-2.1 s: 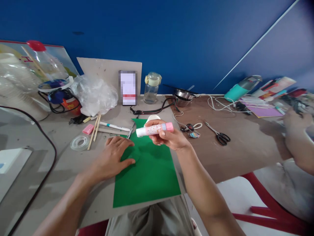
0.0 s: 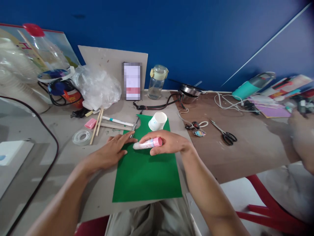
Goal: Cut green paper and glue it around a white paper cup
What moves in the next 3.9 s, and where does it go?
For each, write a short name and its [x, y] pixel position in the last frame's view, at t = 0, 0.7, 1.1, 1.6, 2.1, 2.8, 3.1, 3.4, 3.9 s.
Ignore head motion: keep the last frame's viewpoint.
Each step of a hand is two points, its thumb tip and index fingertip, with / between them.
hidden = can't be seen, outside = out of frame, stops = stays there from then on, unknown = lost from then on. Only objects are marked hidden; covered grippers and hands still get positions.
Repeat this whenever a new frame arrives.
pink and white glue stick: [148, 144] [142, 151] [144, 151] [145, 150] [144, 150] [144, 149] [138, 152] [148, 145] [139, 152]
left hand: [124, 149]/[135, 133] [123, 144]/[135, 139] [126, 150]/[135, 135] [130, 142]/[137, 138] [130, 143]/[137, 138] [130, 143]/[138, 134] stops
right hand: [149, 155]/[139, 144] [146, 157]/[134, 154] [147, 158]/[135, 155] [148, 156]/[135, 153] [147, 156]/[134, 154] [148, 156]/[136, 152] [142, 158]/[129, 155] [150, 152]/[139, 147] [142, 159]/[130, 156]

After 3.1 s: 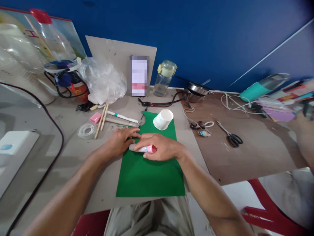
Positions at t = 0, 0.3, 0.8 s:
pink and white glue stick: [143, 149] [153, 142] [144, 148]
right hand: [146, 155]/[134, 151] [155, 150]/[144, 144] [147, 155]/[135, 152]

